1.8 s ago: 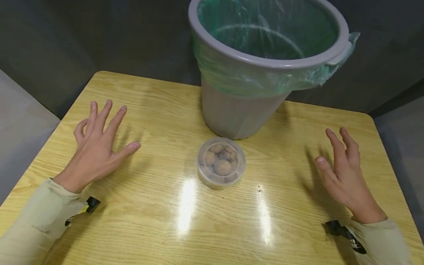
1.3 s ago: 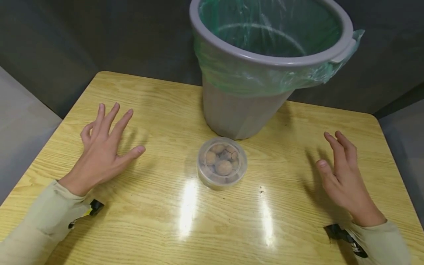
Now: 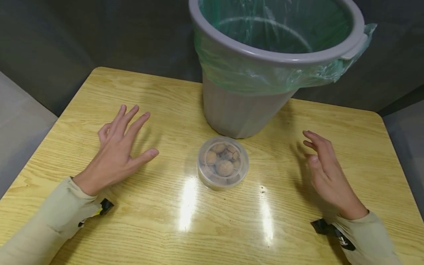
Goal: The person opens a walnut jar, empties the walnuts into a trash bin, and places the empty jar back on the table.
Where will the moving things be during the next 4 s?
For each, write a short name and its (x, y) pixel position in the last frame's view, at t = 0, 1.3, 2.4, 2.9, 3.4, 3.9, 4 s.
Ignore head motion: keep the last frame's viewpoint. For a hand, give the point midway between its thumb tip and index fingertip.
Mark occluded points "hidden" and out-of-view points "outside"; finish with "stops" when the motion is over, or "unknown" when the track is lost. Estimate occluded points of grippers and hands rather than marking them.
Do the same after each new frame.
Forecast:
left hand: (161, 133) (182, 137) (196, 139) (200, 141) (203, 143) (210, 145) (211, 145)
right hand: (310, 141) (299, 143) (275, 154) (267, 159) (263, 162) stops

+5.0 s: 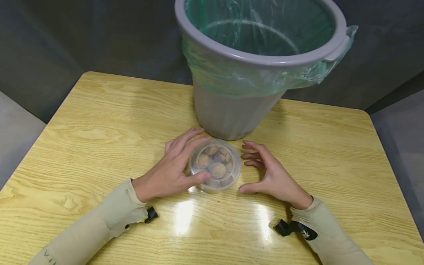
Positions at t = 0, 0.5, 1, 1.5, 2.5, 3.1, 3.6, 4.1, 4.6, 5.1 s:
left hand: (216, 154) (219, 158) (221, 160) (222, 160) (225, 163) (226, 164) (228, 166) (229, 171) stops
right hand: (246, 164) (243, 164) (241, 164) (240, 164) (237, 164) (234, 164) (232, 167) (230, 169) stops

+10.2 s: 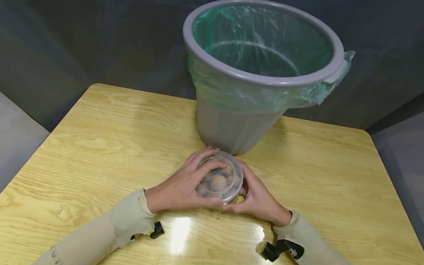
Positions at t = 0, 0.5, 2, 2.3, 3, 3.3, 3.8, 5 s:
left hand: (230, 181) (231, 181) (234, 185) (233, 185) (234, 185) (234, 185) (233, 185) (242, 192)

